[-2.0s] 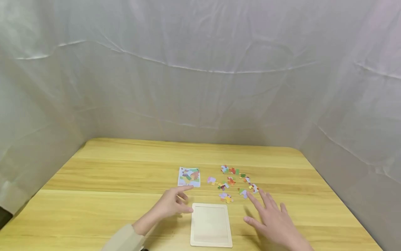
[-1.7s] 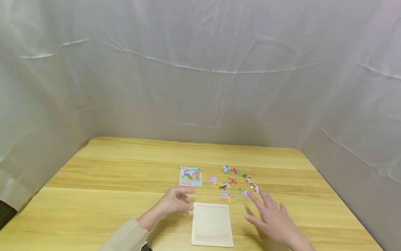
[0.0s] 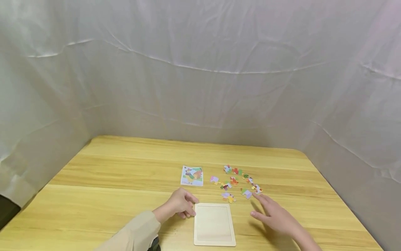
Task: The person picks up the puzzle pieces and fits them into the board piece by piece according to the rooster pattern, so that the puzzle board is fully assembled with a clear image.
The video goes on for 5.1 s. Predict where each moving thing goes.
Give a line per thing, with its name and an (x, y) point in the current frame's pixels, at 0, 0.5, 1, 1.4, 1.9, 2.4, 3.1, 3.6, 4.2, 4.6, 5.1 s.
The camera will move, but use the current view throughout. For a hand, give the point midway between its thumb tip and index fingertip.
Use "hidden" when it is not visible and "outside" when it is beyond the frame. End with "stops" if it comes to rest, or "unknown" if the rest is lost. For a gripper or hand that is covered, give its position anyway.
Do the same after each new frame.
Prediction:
puzzle piece with sun and rooster head: (256, 188) (256, 188) (256, 188) (256, 188) (256, 188) (257, 188) (261, 188) (261, 186) (252, 185) (241, 191) (227, 199)
right hand: (252, 201) (261, 194) (262, 189) (260, 186) (258, 187) (258, 189) (264, 190) (263, 190) (254, 187) (243, 193) (231, 196)

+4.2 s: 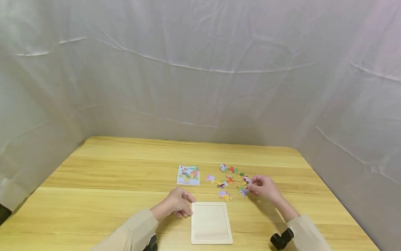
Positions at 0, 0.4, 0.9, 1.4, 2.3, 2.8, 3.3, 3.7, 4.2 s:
puzzle piece with sun and rooster head: (248, 183) (237, 190) (223, 198) (207, 208) (200, 212) stops
right hand: (250, 186) (239, 191) (227, 195) (210, 205) (204, 210) (203, 212) (202, 211) (202, 211) (209, 200)

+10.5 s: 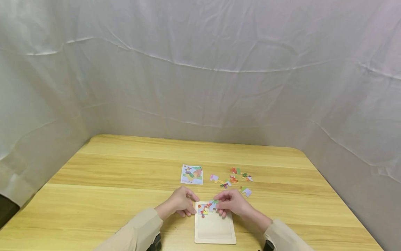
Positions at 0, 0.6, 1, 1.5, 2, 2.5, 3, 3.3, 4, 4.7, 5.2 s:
right hand: (216, 204) (215, 207) (214, 207) (211, 208) (211, 210) (211, 211) (210, 211) (210, 211) (210, 210) (210, 214) (209, 214)

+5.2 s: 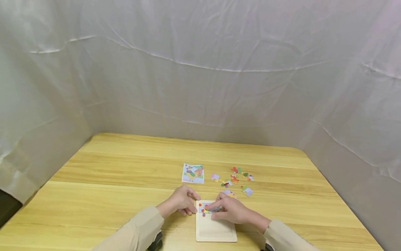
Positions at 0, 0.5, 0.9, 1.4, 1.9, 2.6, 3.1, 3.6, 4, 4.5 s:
right hand: (210, 213) (216, 208) (216, 208) (219, 206) (228, 204) (248, 192) (252, 183) (247, 171) (243, 169) (241, 169)

